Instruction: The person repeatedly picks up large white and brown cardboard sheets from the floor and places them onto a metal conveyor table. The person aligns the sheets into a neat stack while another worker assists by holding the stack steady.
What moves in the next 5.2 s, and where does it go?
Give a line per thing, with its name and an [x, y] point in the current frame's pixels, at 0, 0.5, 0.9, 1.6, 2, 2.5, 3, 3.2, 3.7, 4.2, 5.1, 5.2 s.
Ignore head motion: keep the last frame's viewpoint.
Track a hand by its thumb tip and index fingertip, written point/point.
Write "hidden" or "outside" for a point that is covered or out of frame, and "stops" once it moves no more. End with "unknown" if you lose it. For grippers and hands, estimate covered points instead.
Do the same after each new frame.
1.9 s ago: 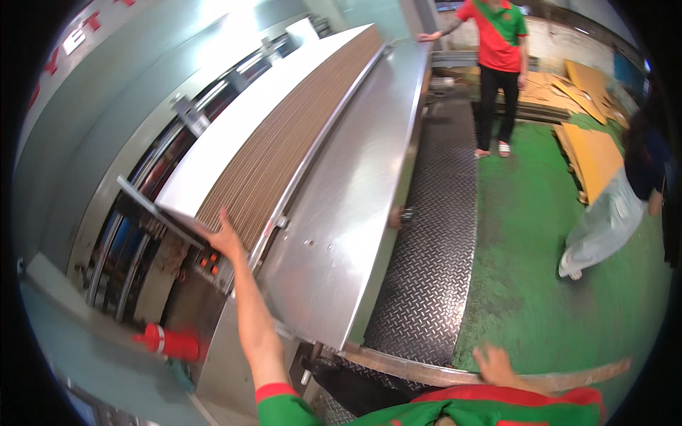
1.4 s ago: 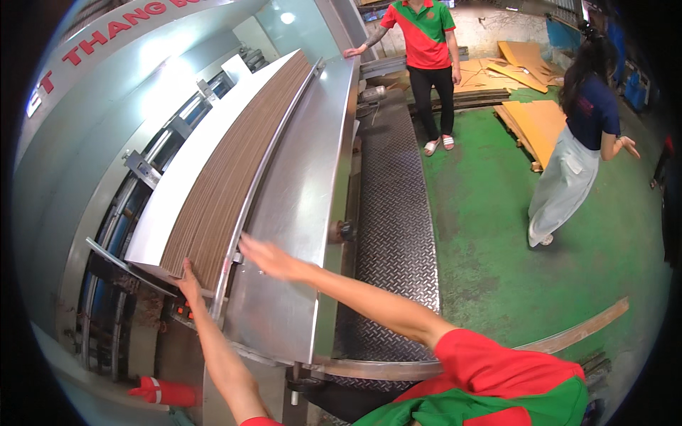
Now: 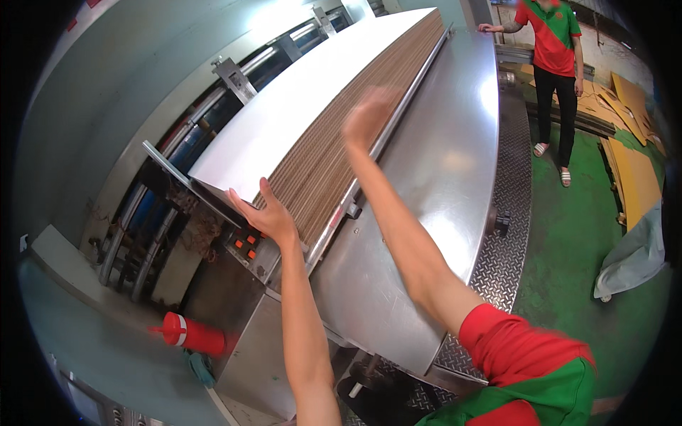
stack of white and brown cardboard sheets: [309, 112] [307, 110] [314, 101] [296, 126] [300, 138] [312, 113] [298, 128] [288, 138] [291, 150] [290, 152] [311, 135] [311, 133]
left hand: [263, 180]/[231, 191] [264, 182]/[232, 188] [222, 172]/[214, 171] [243, 204]/[233, 194] [223, 186]/[219, 176] [222, 183]/[216, 177] [226, 208]/[222, 203] [248, 198]/[243, 197] [262, 185]/[241, 186] [264, 186]/[244, 183] [290, 188]/[256, 186] [289, 188]/[256, 186]
right hand: [320, 102]/[346, 84] [276, 148]/[303, 119] [234, 149]/[246, 120] [263, 184]/[259, 159] [242, 166]/[241, 138] [244, 165]/[246, 145] [275, 173]/[282, 135] [278, 176]/[285, 141] [290, 168]/[306, 137] [286, 168]/[298, 138] [500, 229]/[503, 207] [500, 226]/[503, 209]

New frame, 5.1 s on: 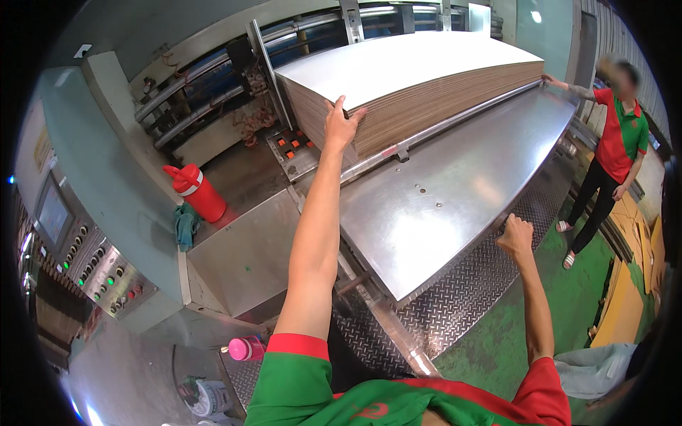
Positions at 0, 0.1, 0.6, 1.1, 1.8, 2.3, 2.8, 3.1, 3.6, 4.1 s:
stack of white and brown cardboard sheets: [405, 83] [406, 82] [420, 80] [452, 80] [452, 80] [452, 80] [452, 80] [452, 80] [452, 80] [440, 70]
left hand: [369, 109]/[341, 96] [368, 109]/[340, 96] [363, 110]/[333, 95] [340, 197]/[326, 169] [337, 190]/[325, 165] [334, 187]/[324, 162] [335, 191]/[322, 164] [339, 199]/[328, 175] [347, 181]/[327, 166] [364, 114]/[324, 107]
right hand: [500, 240]/[512, 225] [502, 238]/[511, 227] [504, 238]/[510, 226] [495, 234]/[504, 222] [427, 324]/[448, 307] [400, 365]/[418, 346] [400, 367]/[418, 347] [400, 367]/[419, 346] [399, 367]/[419, 349] [400, 370]/[419, 354]

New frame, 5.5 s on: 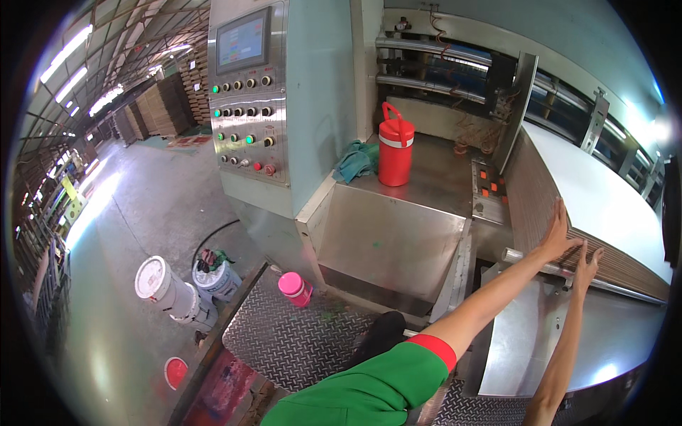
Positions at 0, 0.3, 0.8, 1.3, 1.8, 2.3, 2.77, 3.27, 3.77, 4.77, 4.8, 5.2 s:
stack of white and brown cardboard sheets: [586, 208] [599, 209] [606, 221] [617, 231] [615, 231] stops
left hand: [578, 241]/[559, 199] [598, 220]/[568, 176] [573, 244]/[549, 197] [571, 242]/[548, 195] [569, 243]/[546, 196] [566, 241]/[557, 206] [568, 237]/[557, 203] [568, 236]/[548, 199] [569, 236]/[549, 201] [510, 302]/[511, 281] stops
right hand: [585, 243]/[600, 247] [598, 220]/[611, 229] [573, 242]/[594, 248] [540, 309]/[558, 301] [535, 335]/[551, 326] [536, 334]/[552, 325] [537, 335]/[553, 326] [537, 335]/[553, 327] [538, 336]/[553, 327] [526, 370]/[543, 362] [516, 383]/[536, 375] outside

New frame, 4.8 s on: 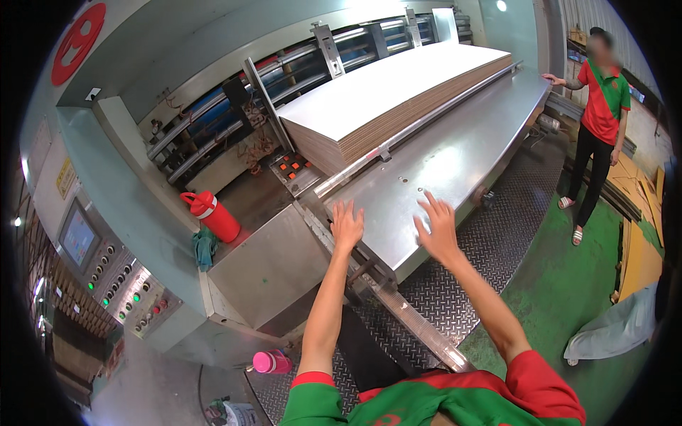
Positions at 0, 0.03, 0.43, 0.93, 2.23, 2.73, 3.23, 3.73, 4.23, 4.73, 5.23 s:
stack of white and brown cardboard sheets: [386, 96] [386, 96] [386, 96] [386, 96] [386, 96] [386, 96] [388, 99] [386, 99] [371, 102] [375, 101] [380, 104]
left hand: [363, 210]/[351, 200] [363, 210]/[351, 200] [361, 209]/[350, 200] [360, 209]/[350, 199] [359, 209]/[334, 196] [359, 209]/[335, 196] [348, 158]/[333, 159] [347, 144]/[324, 150] [322, 134]/[334, 142] [330, 137]/[327, 151] [366, 210]/[344, 203]
right hand: [418, 223]/[422, 207] [422, 236]/[426, 217] [442, 353]/[458, 345] [441, 349]/[455, 349] [441, 351]/[452, 350] [441, 351]/[453, 351] [441, 355]/[454, 356] [459, 305]/[460, 297] [350, 136]/[353, 132] [348, 141]/[358, 127] [481, 189]/[497, 165]

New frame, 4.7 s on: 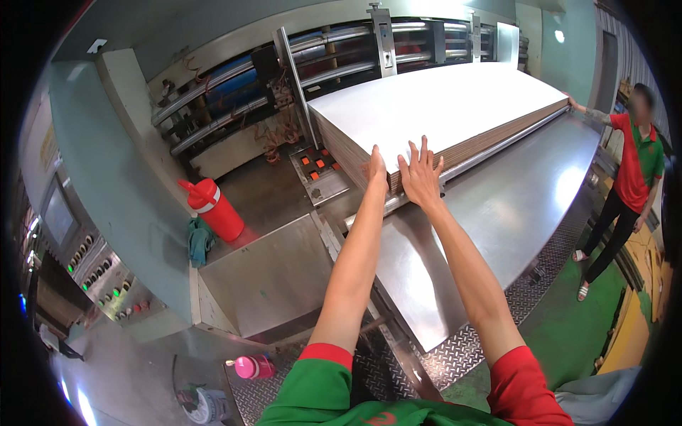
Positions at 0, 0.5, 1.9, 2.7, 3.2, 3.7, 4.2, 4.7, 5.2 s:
stack of white and brown cardboard sheets: [437, 115] [446, 122] [446, 122] [451, 117] [449, 120] [441, 117] [434, 114] [436, 120] [448, 114]
left hand: [374, 145]/[363, 159] [402, 252]/[377, 235] [399, 246]/[378, 232] [397, 177]/[368, 165] [398, 177]/[367, 166] [399, 173]/[362, 160] [403, 173]/[379, 163] [401, 186]/[370, 165] [397, 178]/[367, 166]
right hand: [399, 161]/[413, 145] [531, 257]/[549, 229] [521, 275]/[540, 254] [520, 279]/[535, 264] [524, 275]/[534, 266] [426, 188]/[447, 173] [402, 169]/[435, 158] [418, 204]/[431, 185] [423, 234]/[436, 214]

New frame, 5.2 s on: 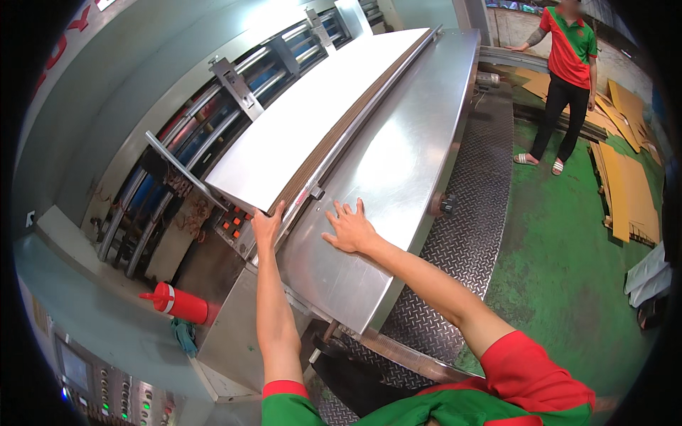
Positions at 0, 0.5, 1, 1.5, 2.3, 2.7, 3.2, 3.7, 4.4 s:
left hand: [283, 203]/[259, 206] [282, 200]/[259, 206] [283, 206]/[260, 210] [288, 255]/[261, 239] [310, 255]/[290, 245] [313, 256]/[291, 247] [354, 374]/[331, 370] [358, 387]/[342, 384] [169, 409]/[165, 408]
right hand: [325, 235]/[330, 211] [330, 244]/[334, 218] [337, 269]/[340, 242] [338, 262]/[341, 240] [337, 261]/[345, 234] [336, 260]/[344, 231] [337, 259]/[346, 230] [345, 261]/[350, 228] [375, 235]/[375, 213]

